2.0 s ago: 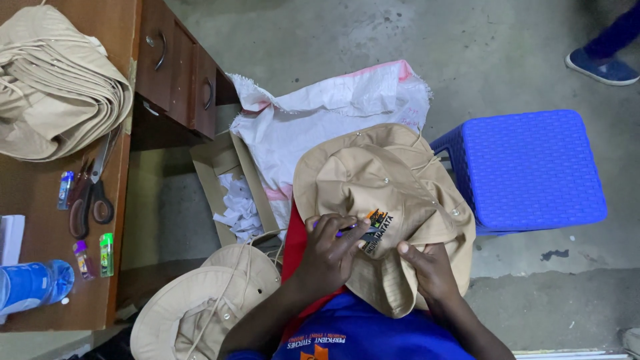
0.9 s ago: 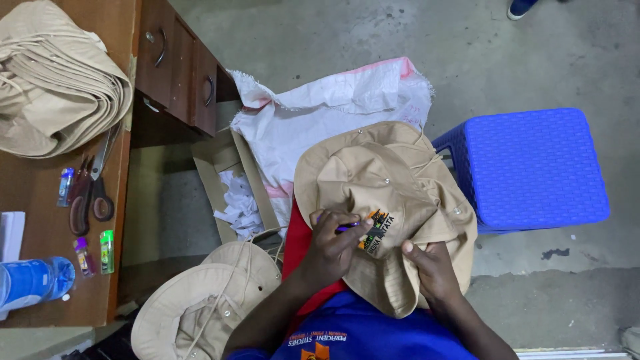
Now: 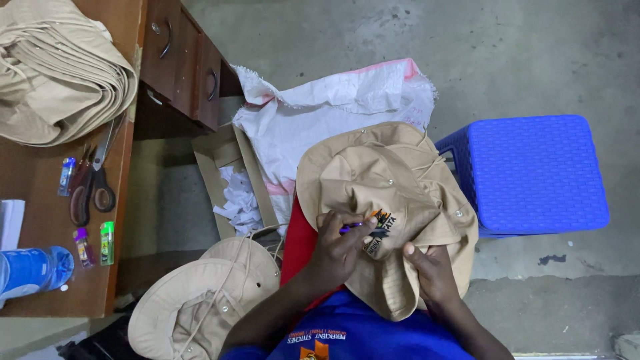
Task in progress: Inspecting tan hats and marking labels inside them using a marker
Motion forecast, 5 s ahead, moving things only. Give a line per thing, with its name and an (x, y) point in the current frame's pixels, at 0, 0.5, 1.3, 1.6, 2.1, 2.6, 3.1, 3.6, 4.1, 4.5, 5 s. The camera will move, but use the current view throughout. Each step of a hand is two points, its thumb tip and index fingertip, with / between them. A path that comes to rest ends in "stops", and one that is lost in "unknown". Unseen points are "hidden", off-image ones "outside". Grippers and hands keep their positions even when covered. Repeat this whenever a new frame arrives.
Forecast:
right hand: (407, 244)/(409, 206) (402, 248)/(402, 213) (395, 252)/(394, 225) (395, 253)/(391, 231) (387, 249)/(390, 218) (387, 243)/(390, 215) (384, 250)/(387, 221) (381, 256)/(388, 228) stops

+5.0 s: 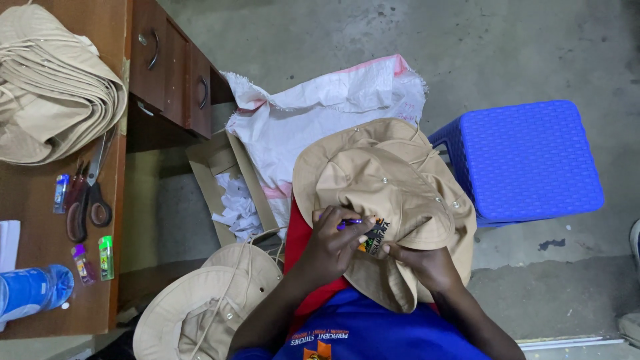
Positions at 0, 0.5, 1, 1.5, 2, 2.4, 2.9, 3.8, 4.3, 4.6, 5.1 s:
small purple lighter-like tool: (346, 223) (347, 222) (350, 226) (347, 220) (347, 224) (343, 221) (352, 235) hidden hidden hidden hidden
right hand: (380, 250)/(387, 218) (388, 245)/(388, 213) (395, 247)/(391, 217) (388, 246)/(390, 218) (387, 245)/(392, 215) (388, 247)/(389, 220) (384, 244)/(383, 220) (381, 251)/(380, 235) (382, 247)/(379, 227) (380, 243)/(380, 228) (379, 245)/(375, 226)

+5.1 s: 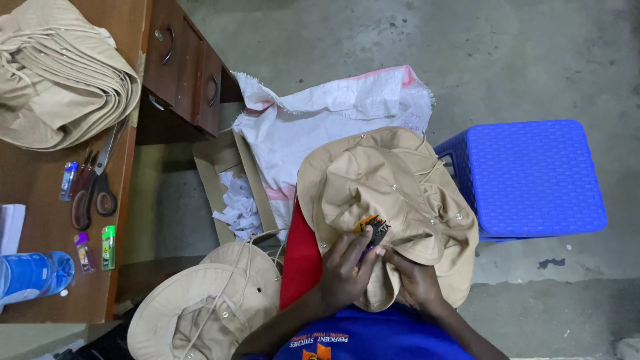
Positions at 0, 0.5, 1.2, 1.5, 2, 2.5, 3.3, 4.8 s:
small purple lighter-like tool: hidden (359, 258) (364, 241) (362, 241) (358, 242) (355, 236) (349, 227) (347, 219)
left hand: (378, 245)/(369, 227) (376, 243)/(368, 224) (372, 240)/(365, 223) (367, 236)/(367, 222) (364, 239)/(363, 225) (360, 238)/(364, 224) (351, 240)/(371, 221) (356, 231)/(373, 218)
right hand: (381, 251)/(379, 231) (381, 262)/(375, 244) (381, 248)/(374, 236) (381, 253)/(377, 239) (379, 249)/(375, 224) (381, 250)/(375, 226) (385, 246)/(389, 213) (387, 247)/(388, 223)

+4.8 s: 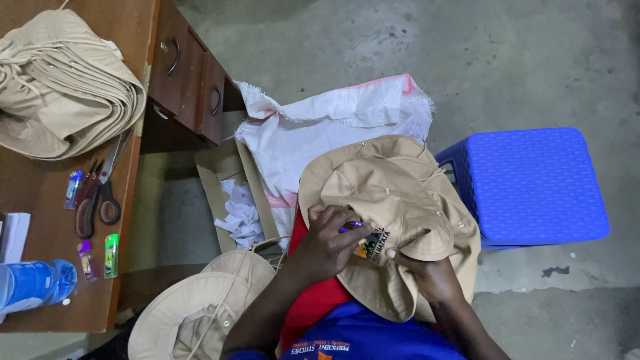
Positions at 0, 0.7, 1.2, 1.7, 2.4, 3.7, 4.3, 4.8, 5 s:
left hand: (356, 239)/(374, 227) (353, 236)/(373, 224) (364, 238)/(376, 226) (360, 229)/(372, 228) (362, 227)/(368, 215) (363, 237)/(374, 225) (364, 236)/(369, 229) stops
right hand: (387, 255)/(388, 232) (387, 251)/(393, 223) (386, 250)/(388, 223) (385, 251)/(387, 232) (378, 247)/(389, 215) (372, 239)/(388, 213) (378, 243)/(393, 216) (384, 242)/(396, 214) (378, 243)/(392, 213)

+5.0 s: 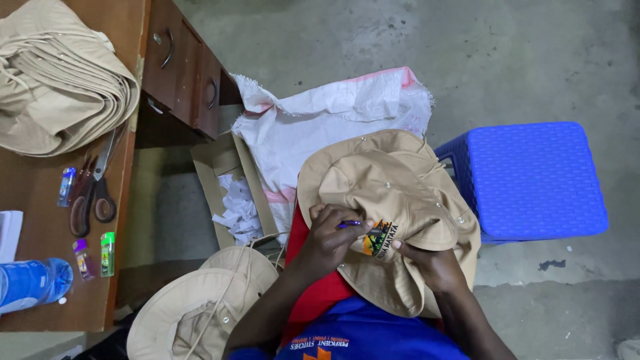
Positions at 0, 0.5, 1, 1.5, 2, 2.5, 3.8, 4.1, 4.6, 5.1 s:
small purple lighter-like tool: (348, 224) (346, 226) (349, 230) (344, 233) (345, 232) (346, 231) (347, 228) (348, 227) (350, 229) (348, 244)
left hand: (363, 234)/(369, 230) (363, 234)/(368, 229) (361, 235)/(370, 231) (361, 244)/(370, 227) (358, 245)/(368, 231) (360, 244)/(371, 232) (360, 238)/(368, 236) (364, 241)/(370, 233) (361, 241)/(372, 232) (364, 250)/(369, 233)
right hand: (380, 241)/(394, 210) (389, 247)/(387, 223) (382, 242)/(394, 212) (395, 239)/(401, 213) (402, 234)/(392, 215) (403, 234)/(395, 212) (397, 234)/(397, 212) (397, 234)/(397, 213) (400, 234)/(401, 213) (404, 229)/(401, 206)

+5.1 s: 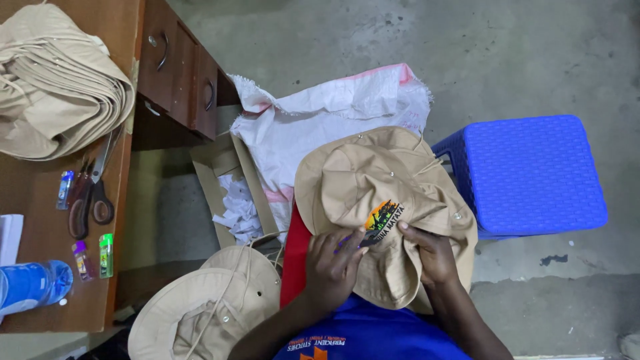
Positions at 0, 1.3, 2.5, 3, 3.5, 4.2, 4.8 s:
right hand: (399, 225)/(396, 202) (394, 227)/(390, 210) (395, 231)/(392, 213) (408, 227)/(392, 213) (404, 223)/(392, 208) (399, 231)/(385, 215) (397, 232)/(381, 213)

